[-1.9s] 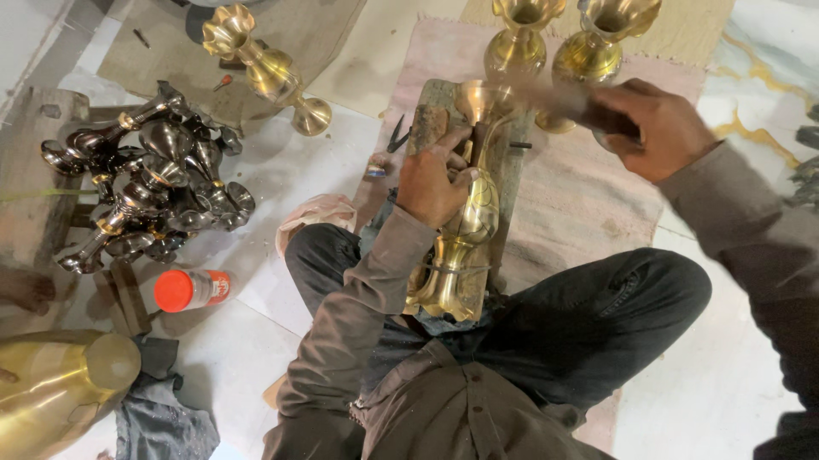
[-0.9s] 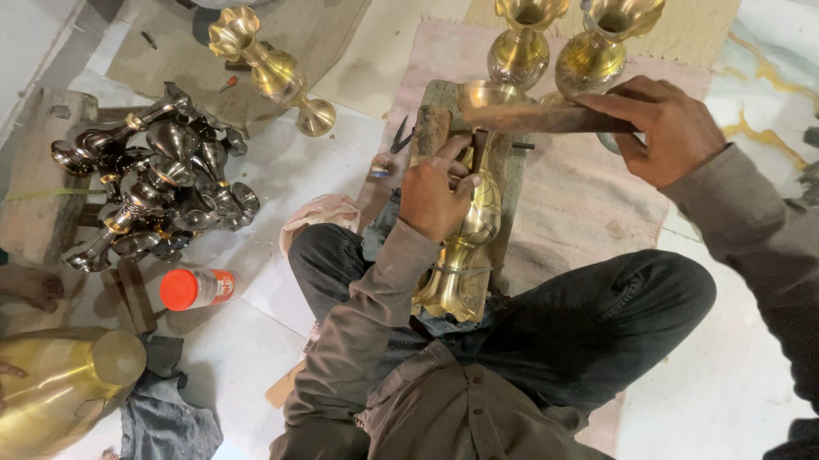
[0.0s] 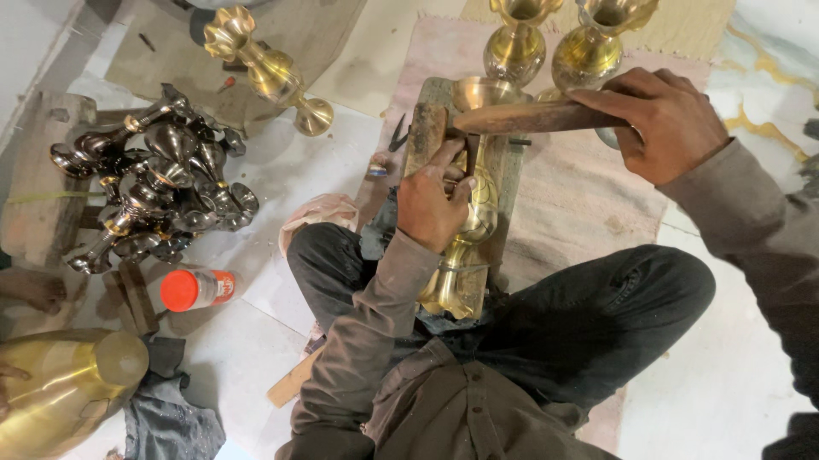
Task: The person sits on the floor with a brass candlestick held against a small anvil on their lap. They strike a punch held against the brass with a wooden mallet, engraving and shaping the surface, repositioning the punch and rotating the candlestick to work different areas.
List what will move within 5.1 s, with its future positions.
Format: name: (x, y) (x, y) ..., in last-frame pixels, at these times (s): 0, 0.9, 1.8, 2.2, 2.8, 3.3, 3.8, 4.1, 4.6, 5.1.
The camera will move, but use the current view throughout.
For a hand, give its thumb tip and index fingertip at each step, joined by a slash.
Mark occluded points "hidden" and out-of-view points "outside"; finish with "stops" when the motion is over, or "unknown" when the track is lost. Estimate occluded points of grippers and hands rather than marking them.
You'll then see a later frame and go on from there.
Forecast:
wooden mallet stick: (550, 118) (547, 126) (546, 130) (546, 99) (545, 134) (539, 137) (533, 132) (540, 113) (533, 140) (530, 142)
small metal punch: (470, 157) (468, 167) (464, 171) (465, 169) (465, 177) stops
left hand: (472, 180)/(462, 139) (472, 189)/(458, 148) (466, 195)/(453, 154) (467, 193)/(449, 154) (468, 200)/(453, 161) stops
right hand: (625, 128)/(580, 96) (622, 134)/(571, 101) (626, 135)/(579, 109) (613, 138)/(590, 86) (632, 134)/(578, 112) (627, 142)/(572, 116) (598, 167)/(575, 114) (597, 160)/(575, 101) (608, 151)/(560, 120) (619, 153)/(560, 126)

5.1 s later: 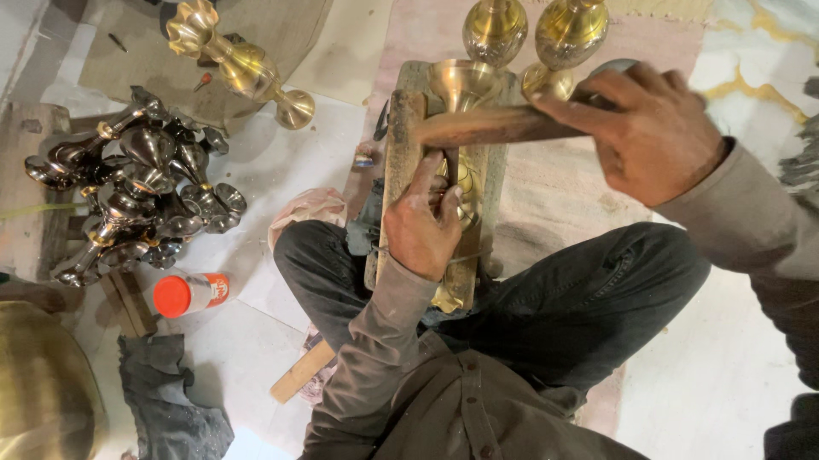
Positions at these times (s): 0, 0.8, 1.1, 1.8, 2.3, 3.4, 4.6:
wooden mallet stick: (514, 124) (520, 114) (516, 109) (502, 116) (514, 123) (518, 125) (521, 151)
small metal punch: (452, 169) (456, 176) (446, 175) (447, 172) (449, 172) (453, 184) (458, 200)
left hand: (456, 191)/(436, 151) (457, 198)/(442, 158) (450, 194)/(434, 154) (450, 196)/(436, 151) (451, 196)/(436, 152) (451, 203)/(440, 162) (454, 215)/(454, 182)
right hand: (607, 129)/(543, 105) (605, 121)/(550, 90) (598, 141)/(562, 89) (581, 146)/(538, 94) (605, 125)/(539, 100) (586, 165)/(570, 105) (591, 188)/(571, 131)

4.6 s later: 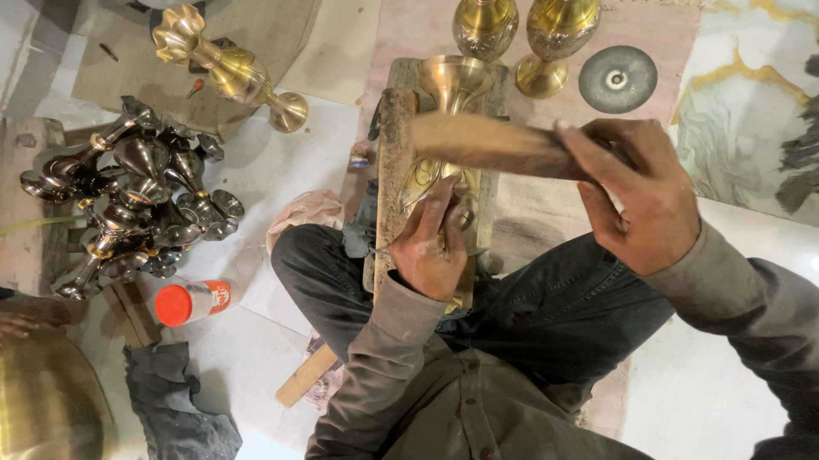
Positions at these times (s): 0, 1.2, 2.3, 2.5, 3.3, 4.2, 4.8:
wooden mallet stick: (514, 147) (543, 164) (570, 172) (596, 165) (476, 266) (577, 171) (548, 154)
small metal punch: (454, 198) (456, 205) (441, 215) (384, 217) (422, 222) (438, 177) (454, 153)
left hand: (451, 213)/(449, 180) (452, 212)/(453, 181) (446, 211)/(440, 194) (387, 210)/(355, 186) (427, 215)/(404, 195) (454, 181)/(446, 133) (456, 175)/(452, 127)
right hand: (588, 181)/(565, 125) (593, 202)/(595, 147) (607, 210)/(615, 157) (573, 222)/(590, 194) (475, 280)/(489, 266) (567, 234)/(591, 183) (592, 204)/(581, 152)

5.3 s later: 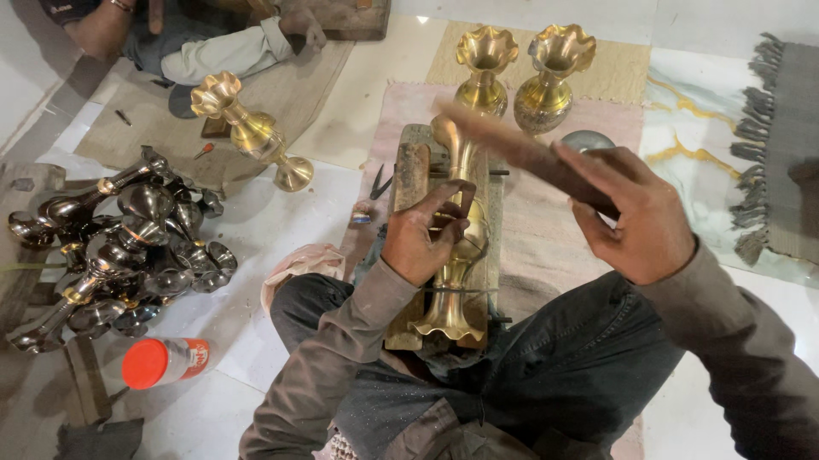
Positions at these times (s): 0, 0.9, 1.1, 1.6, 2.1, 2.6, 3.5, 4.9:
wooden mallet stick: (531, 156) (548, 167) (550, 177) (549, 176) (576, 203) (564, 226) (634, 247) (588, 287)
small metal punch: (465, 204) (473, 212) (473, 213) (478, 213) (490, 212) (498, 217) (511, 233) (510, 263)
left hand: (462, 224)/(466, 185) (464, 229)/(477, 189) (466, 228)/(476, 188) (464, 228)/(479, 192) (470, 229)/(493, 190) (477, 229)/(506, 194) (487, 250)/(531, 215) (481, 260)/(528, 259)
right hand: (582, 205)/(557, 151) (579, 222)/(572, 160) (585, 230)/(586, 174) (577, 234)/(565, 177) (588, 251)/(597, 192) (587, 274)/(602, 223) (579, 299)/(609, 255) (564, 319)/(600, 304)

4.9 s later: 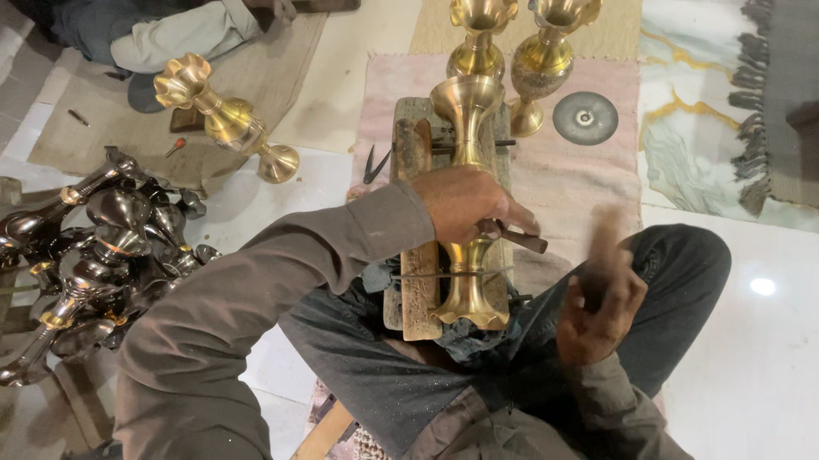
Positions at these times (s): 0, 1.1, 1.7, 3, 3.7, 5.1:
wooden mallet stick: (601, 256) (581, 243) (567, 203) (615, 218) (558, 223) (587, 276)
small metal punch: (522, 239) (510, 211) (492, 212) (502, 219) (504, 225) (509, 246)
left hand: (491, 238)/(541, 233) (493, 222)/(525, 195) (478, 225)/(499, 195) (490, 231)/(513, 202) (486, 232)/(520, 218) (466, 230)/(524, 233)
right hand: (577, 290)/(617, 272) (574, 289)/(596, 244) (607, 254)/(605, 207) (602, 260)/(645, 218) (601, 269)/(608, 235) (589, 280)/(617, 257)

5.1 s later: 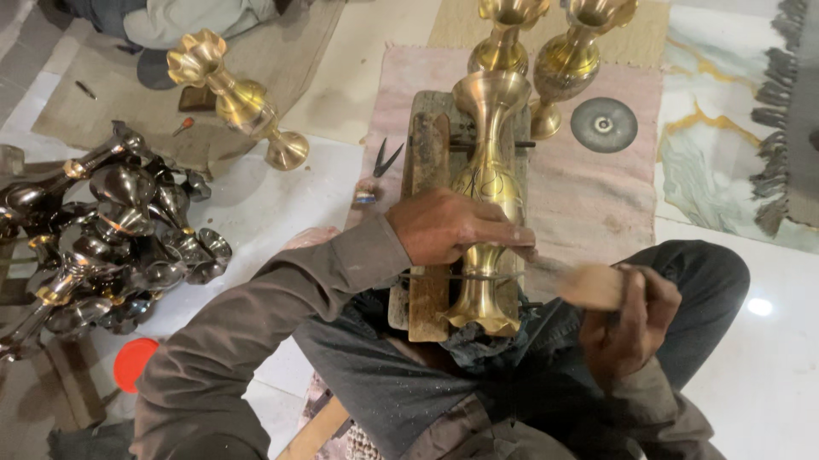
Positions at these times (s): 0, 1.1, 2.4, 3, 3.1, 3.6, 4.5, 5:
wooden mallet stick: (599, 286) (590, 256) (592, 253) (565, 216) (559, 206) (558, 166) (510, 159) (501, 167)
small metal punch: (521, 250) (520, 249) (443, 197) (455, 209) (456, 207) (453, 204) (454, 208) (454, 215)
left hand: (477, 232)/(538, 239) (478, 236)/(535, 236) (457, 200)/(470, 176) (468, 208)/(450, 171) (469, 208)/(453, 173) (468, 207)/(452, 171) (465, 214)/(454, 183) (465, 218)/(455, 185)
right hand: (600, 291)/(632, 270) (602, 290)/(614, 264) (599, 294)/(623, 249) (593, 265)/(596, 216) (600, 250)/(595, 201) (629, 199)/(595, 156) (604, 176)/(536, 143) (599, 180)/(537, 152)

